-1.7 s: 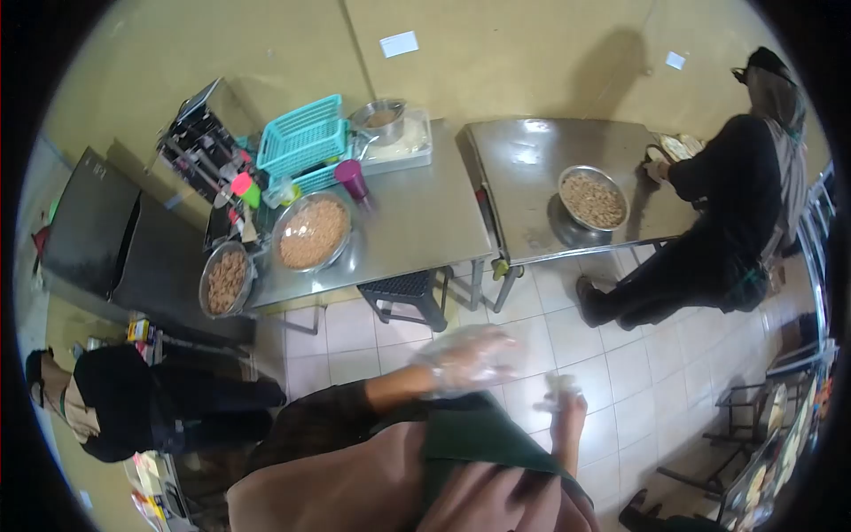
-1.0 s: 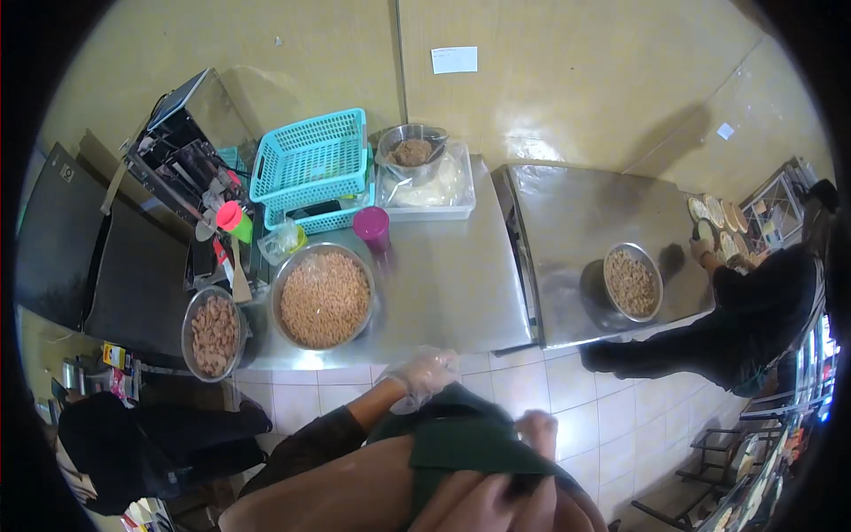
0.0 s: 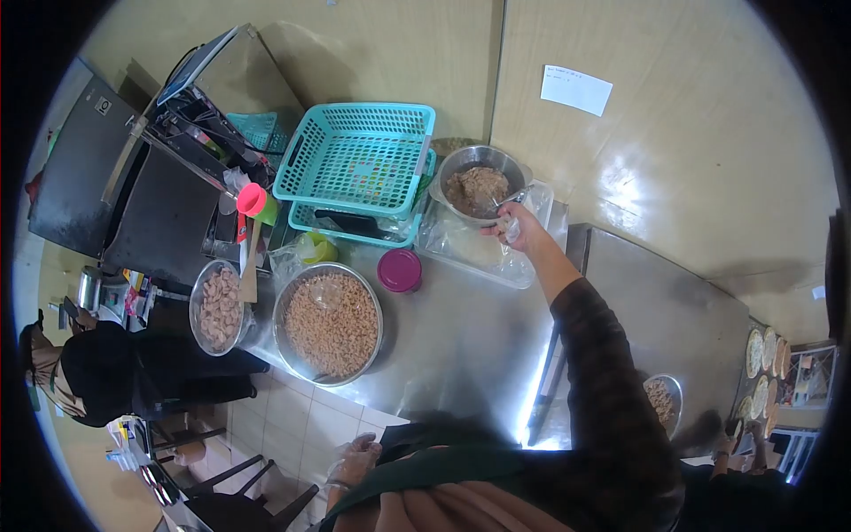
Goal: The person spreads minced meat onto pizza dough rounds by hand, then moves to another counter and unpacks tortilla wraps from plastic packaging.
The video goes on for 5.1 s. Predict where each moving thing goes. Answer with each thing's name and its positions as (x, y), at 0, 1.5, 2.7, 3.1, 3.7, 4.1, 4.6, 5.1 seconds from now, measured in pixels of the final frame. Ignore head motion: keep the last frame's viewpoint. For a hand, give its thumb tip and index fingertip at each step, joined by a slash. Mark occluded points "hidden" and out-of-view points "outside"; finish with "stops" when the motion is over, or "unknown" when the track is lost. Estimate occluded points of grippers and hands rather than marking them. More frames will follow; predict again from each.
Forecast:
small steel bowl of minced meat with spoon: (479, 185) (483, 383) stops
unlabelled pack of tortillas: (481, 239) (481, 239) (561, 219) (683, 353) (644, 321) (560, 242) (482, 223) (481, 228)
tortilla pack with white label: hidden hidden (470, 209) (484, 211) (491, 199) (439, 283) (272, 461) (289, 518)
clear plastic outer bag: hidden hidden (470, 212) (482, 214) (487, 203) (441, 289) (275, 463) (291, 518)
clear plastic outer bag: (481, 242) (481, 242) (555, 232) (676, 362) (639, 331) (559, 252) (482, 229) (480, 235)
left hand: (375, 446)/(370, 438) (382, 428)/(376, 419) (443, 263)/(448, 263) (465, 211)/(479, 206) (472, 219)/(475, 212) (403, 322)/(401, 299) (296, 464)/(299, 436) (289, 525)/(286, 503)
right hand: (502, 213)/(498, 212) (538, 268)/(535, 262) (611, 260)/(607, 245) (704, 411)/(695, 412) (671, 367)/(665, 366) (582, 270)/(575, 259) (514, 240)/(520, 240) (407, 503)/(392, 479)

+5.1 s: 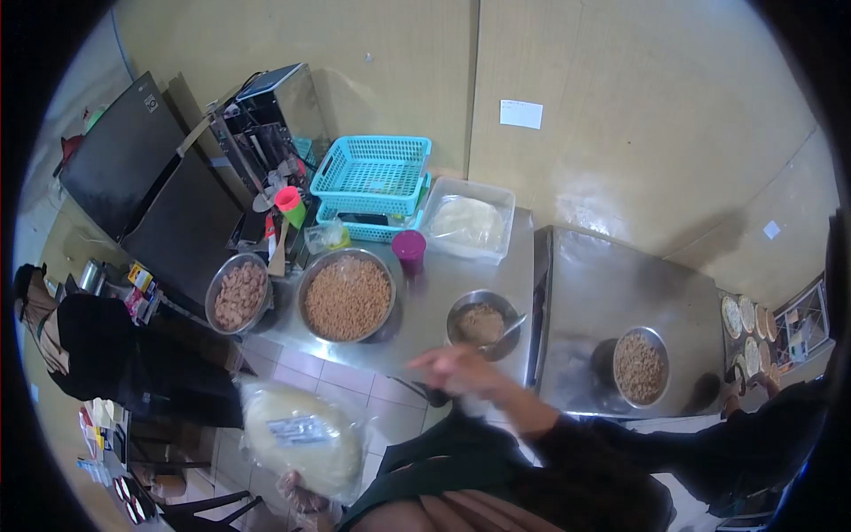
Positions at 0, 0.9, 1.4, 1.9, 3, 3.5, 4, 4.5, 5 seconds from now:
tortilla pack with white label: (302, 440) (326, 509) (317, 475) (305, 473) (339, 504) (336, 496) (308, 481) (379, 407) (405, 371)
clear plastic outer bag: (304, 442) (307, 516) (272, 511) (283, 497) (328, 503) (344, 478) (416, 492) (572, 395) (511, 368)
left hand: (294, 475)/(293, 453) (288, 502)/(282, 500) (205, 511)/(214, 493) (277, 520)/(274, 512) (329, 519)/(329, 510) (317, 522)/(323, 511) (300, 504)/(305, 490) (360, 428)/(364, 416) (389, 393)/(388, 385)
right hand: (438, 361)/(418, 360) (362, 476)/(345, 469) (355, 449)/(337, 447) (351, 434)/(330, 430) (326, 447)/(331, 446) (375, 431)/(375, 434) (480, 470)/(465, 463) (579, 426)/(568, 418) (510, 345)/(508, 353)

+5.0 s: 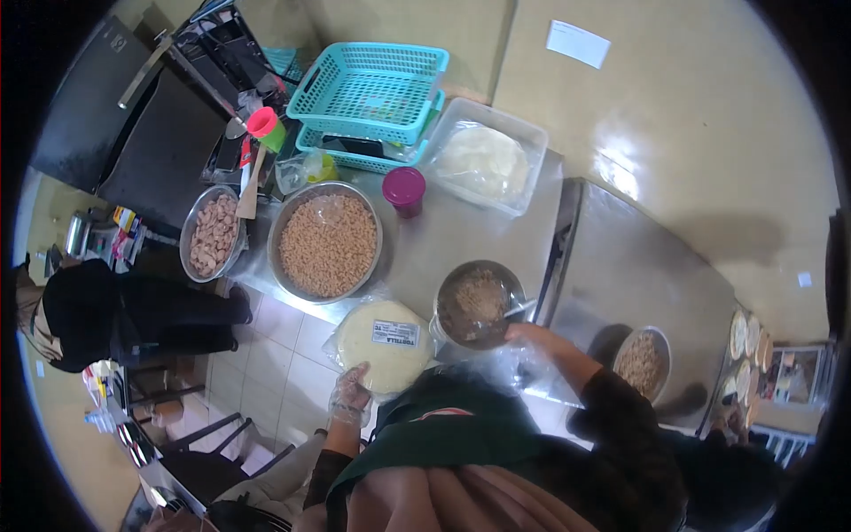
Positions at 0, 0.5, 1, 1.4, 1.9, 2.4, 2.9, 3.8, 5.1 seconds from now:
small steel bowl of minced meat with spoon: (479, 303) (513, 247) (491, 245) (491, 245) (491, 245) (491, 245) hidden hidden hidden
tortilla pack with white label: (383, 346) (418, 303) (409, 290) (409, 290) (409, 290) (409, 290) hidden hidden hidden
large steel bowl of diced sausage: (326, 242) (326, 242) (326, 242) (326, 242) (325, 243) (289, 294) (221, 320) (203, 395) outside
clear plastic outer bag: (503, 370) (527, 318) (544, 345) (349, 345) (334, 318) (340, 362) (323, 303) (191, 237) (308, 237)
left hand: (364, 366)/(365, 352) (405, 328)/(410, 321) (383, 350)/(388, 340) (267, 293)/(273, 288) (296, 279)/(298, 280) (277, 362)/(282, 352) (249, 413)/(250, 393) (432, 288)/(433, 319) (554, 168)/(562, 206)
right hand: (509, 331)/(504, 337) (542, 278)/(540, 286) (553, 308)/(539, 313) (358, 329)/(357, 320) (338, 292)/(338, 291) (334, 339)/(334, 336) (294, 277)/(299, 295) (162, 287)/(187, 302) (285, 308)/(310, 293)

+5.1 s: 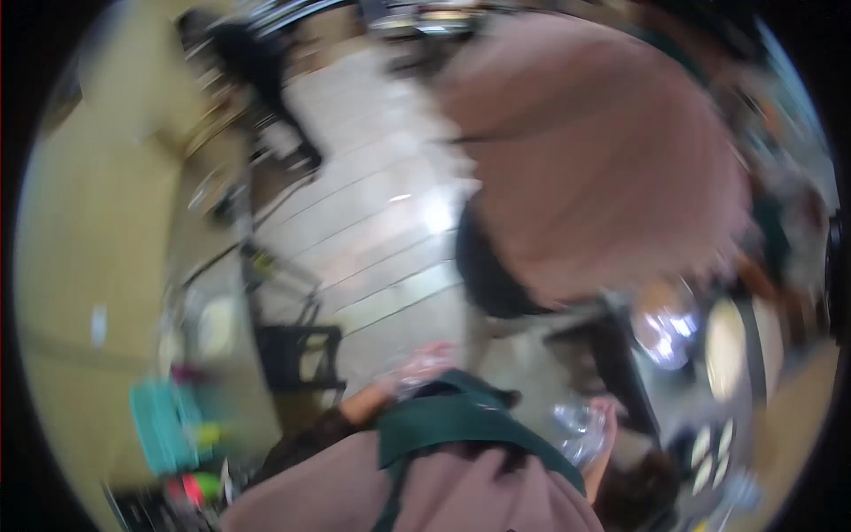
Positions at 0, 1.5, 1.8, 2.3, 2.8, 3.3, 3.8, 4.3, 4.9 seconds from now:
clear plastic outer bag: (578, 428) (365, 75) (408, 49) (473, 30) (510, 18) (562, 30) (590, 43) (626, 82) (597, 120)
left hand: (445, 368)/(450, 346) (367, 76)/(376, 86) (406, 53)/(411, 63) (474, 29)/(477, 36) (509, 11)/(515, 20) (561, 26)/(566, 30) (588, 45)/(590, 51) (636, 86)/(627, 87) (597, 135)/(593, 137)
right hand: (611, 402)/(596, 402) (374, 74)/(369, 65) (411, 45)/(416, 39) (479, 34)/(485, 32) (512, 25)/(517, 25) (562, 33)/(566, 36) (592, 39)/(595, 43) (623, 84)/(628, 88) (586, 99)/(595, 104)

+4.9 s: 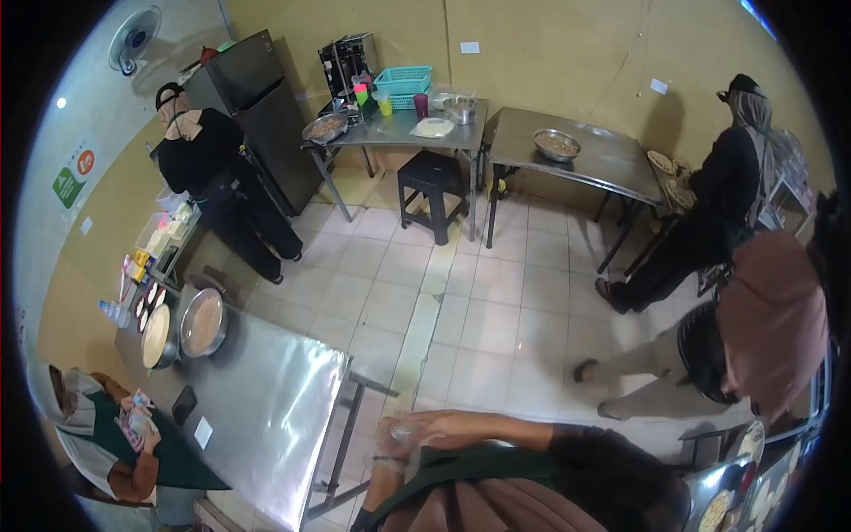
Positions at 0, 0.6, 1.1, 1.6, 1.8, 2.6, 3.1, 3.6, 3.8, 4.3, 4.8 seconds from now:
clear plastic outer bag: (398, 434) (333, 204) (363, 138) (355, 110) (365, 105) (446, 66) (445, 68) (446, 65) (446, 64) (447, 62) hidden
clear plastic outer bag: hidden (449, 99) (449, 99) (449, 99) (447, 90) (448, 71) (448, 74) (451, 69) (450, 71) (455, 71) (460, 85)
left hand: (389, 420)/(394, 418) (330, 198)/(339, 190) (360, 133)/(367, 132) (355, 107)/(359, 109) (366, 101)/(369, 104) (451, 69)/(450, 65) (451, 71)/(449, 66) (456, 62)/(456, 58) (455, 74)/(455, 69) (452, 63)/(450, 61) (461, 66)/(460, 63)
right hand: (433, 442)/(412, 439) (436, 179)/(437, 184) (465, 88)/(465, 89) (462, 104)/(468, 104) (458, 85)/(458, 86) (457, 61)/(458, 62) (455, 65)/(456, 67) (458, 62)/(459, 62) (460, 58)/(460, 59) (459, 59)/(458, 59) (465, 90)/(468, 94)

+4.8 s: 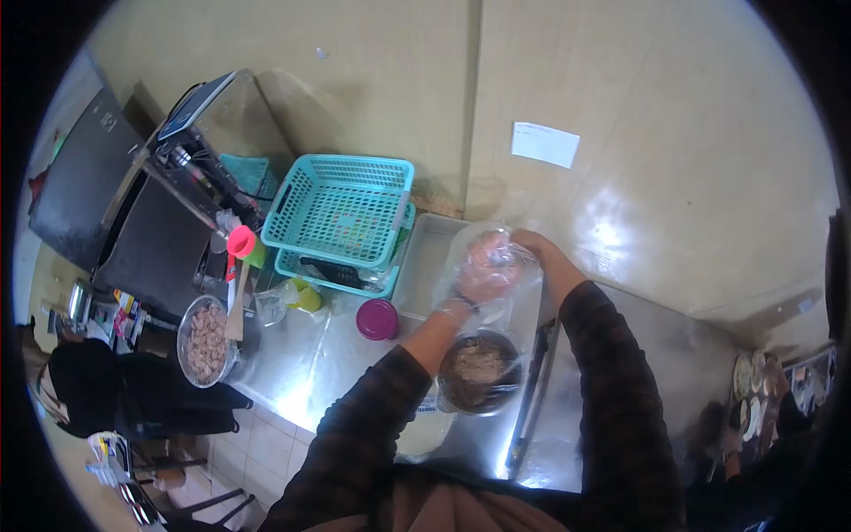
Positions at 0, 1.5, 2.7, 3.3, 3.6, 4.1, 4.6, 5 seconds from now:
unlabelled pack of tortillas: hidden (315, 364) (338, 395) stops
tortilla pack with white label: (423, 428) (423, 428) (399, 417) (378, 453) (317, 398) (327, 391) (325, 393) (320, 400)
clear plastic outer bag: (489, 266) (286, 433) (357, 468) (312, 480) (288, 481) (294, 530) outside outside
left hand: (512, 264)/(507, 250) (248, 460)/(253, 453) (379, 465)/(387, 456) (308, 486)/(313, 471) (267, 500)/(266, 485) outside/(278, 531) outside outside
right hand: (498, 248)/(501, 251) (257, 410)/(262, 364) (422, 415)/(426, 410) (405, 449)/(400, 434) (332, 388)/(333, 373) (348, 357)/(349, 337) (335, 361)/(335, 355) (314, 379)/(316, 367)

